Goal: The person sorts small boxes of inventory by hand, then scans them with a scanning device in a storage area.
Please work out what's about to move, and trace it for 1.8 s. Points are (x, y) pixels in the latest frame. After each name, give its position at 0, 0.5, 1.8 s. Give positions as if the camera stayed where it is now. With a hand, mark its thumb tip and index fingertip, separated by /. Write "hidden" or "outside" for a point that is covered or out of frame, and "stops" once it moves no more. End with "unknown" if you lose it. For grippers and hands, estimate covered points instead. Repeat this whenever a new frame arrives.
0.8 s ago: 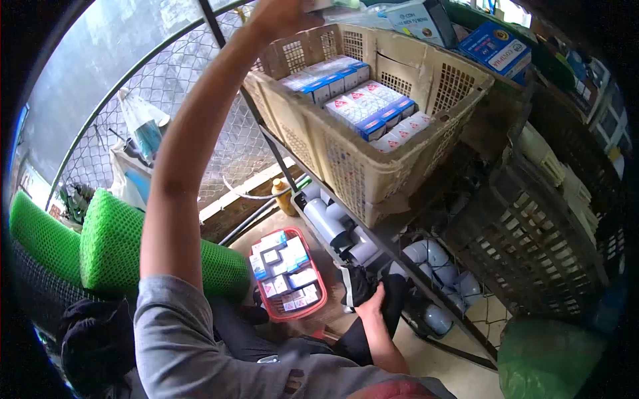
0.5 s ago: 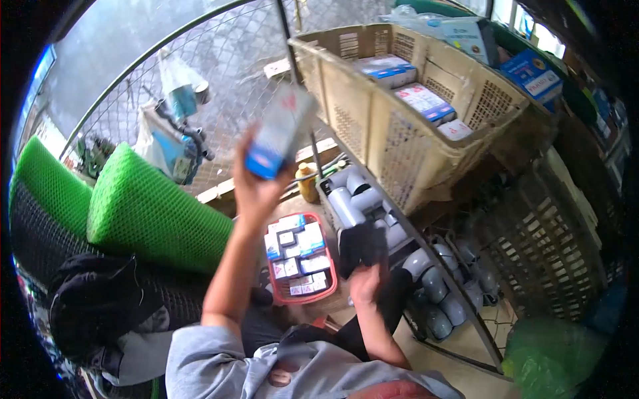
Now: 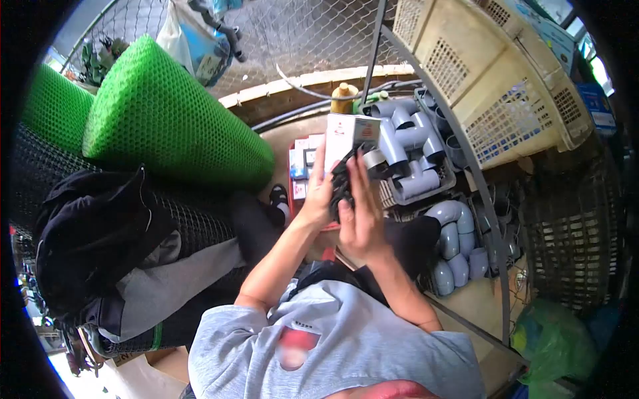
small white and blue box: (349, 146) (333, 212) (337, 212)
black cloth: (342, 184) (356, 209) (353, 226)
left hand: (335, 167)/(327, 136) (336, 238)/(328, 204) (333, 224)/(325, 189)
right hand: (343, 203)/(354, 162) (352, 217)/(353, 189) (353, 219)/(355, 195)

